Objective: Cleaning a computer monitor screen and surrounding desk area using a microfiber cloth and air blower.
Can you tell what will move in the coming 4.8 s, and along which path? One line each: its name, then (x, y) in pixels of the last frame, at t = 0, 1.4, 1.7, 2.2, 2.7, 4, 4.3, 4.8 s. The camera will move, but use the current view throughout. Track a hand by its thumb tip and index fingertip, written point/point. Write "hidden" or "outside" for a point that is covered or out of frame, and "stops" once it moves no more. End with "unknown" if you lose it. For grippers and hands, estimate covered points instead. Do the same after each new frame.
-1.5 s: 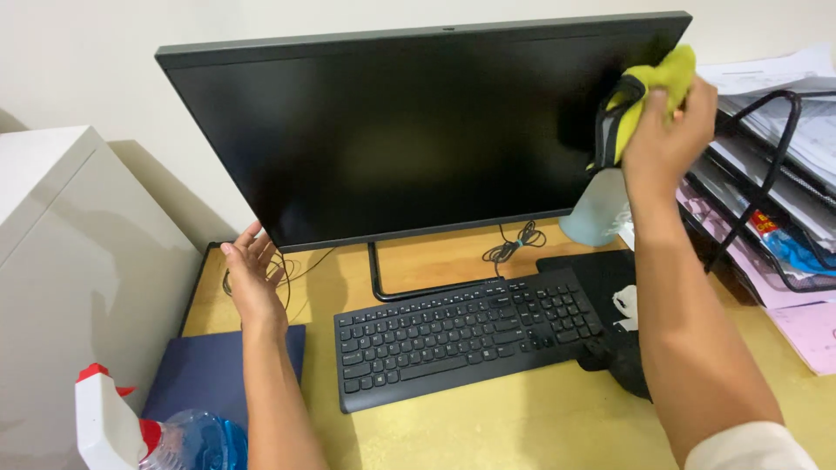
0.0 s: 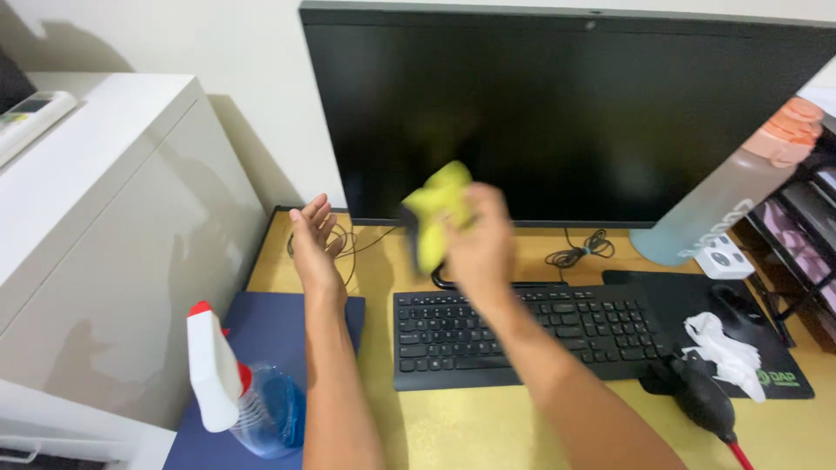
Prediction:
yellow and black microfiber cloth: (438, 213) (453, 225) (531, 228) (629, 232) (533, 234) (364, 22) (617, 35) (760, 114)
left hand: (294, 213)/(323, 195) (326, 215)/(339, 202) (370, 235)/(377, 225) (404, 302)/(399, 289) (361, 314)/(377, 314) (378, 318)/(383, 309) (383, 319)/(386, 311) (298, 452)/outside
right hand: (444, 215)/(457, 196) (453, 253)/(436, 234) (526, 251)/(511, 232) (622, 265)/(610, 237) (528, 251)/(518, 231) (374, 43)/outside (626, 66)/(626, 14) (766, 130)/(812, 98)

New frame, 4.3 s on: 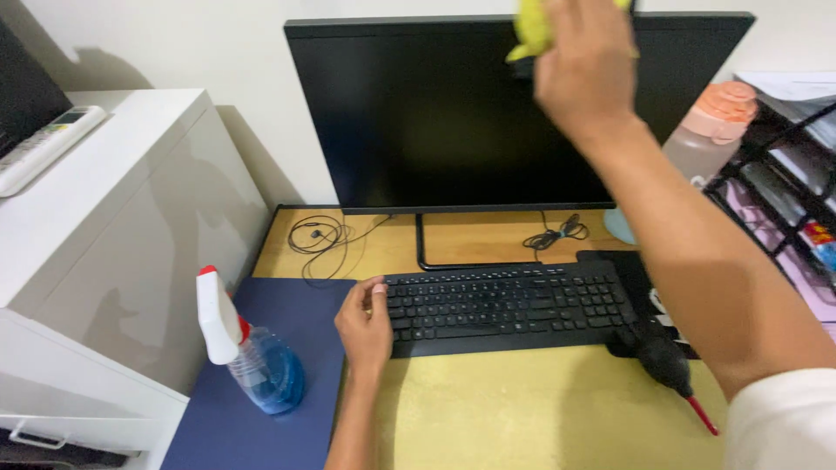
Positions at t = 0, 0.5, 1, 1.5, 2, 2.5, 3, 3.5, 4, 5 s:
yellow and black microfiber cloth: (549, 29) (700, 91) (570, 244) (540, 277) (743, 271) (791, 319) (770, 292) (562, 339) (551, 369) (277, 347)
spray bottle of blue cleaner: (259, 358) (259, 358) (258, 354) (484, 272) (677, 246) (686, 225) (683, 237) stops
black air blower with red nozzle: (666, 363) (666, 363) (666, 363) (666, 363) (666, 363) (666, 363) (666, 363) (666, 363) (666, 363) (727, 330)
left hand: (377, 285)/(380, 279) (304, 378)/(278, 383) (296, 357)/(249, 355) (501, 297)/(472, 267) (673, 272)/(652, 222) (684, 247)/(663, 218) (639, 268)/(624, 226) (420, 322)/(406, 303) (490, 363)/(476, 326) (291, 336)/(287, 309)
right hand: (560, 53)/(551, 11) (702, 103)/(733, 72) (582, 222)/(583, 212) (536, 268)/(532, 241) (694, 264)/(692, 232) (770, 295)/(777, 288) (766, 258)/(734, 244) (534, 346)/(535, 321) (537, 345)/(546, 335) (702, 340)/(742, 330)

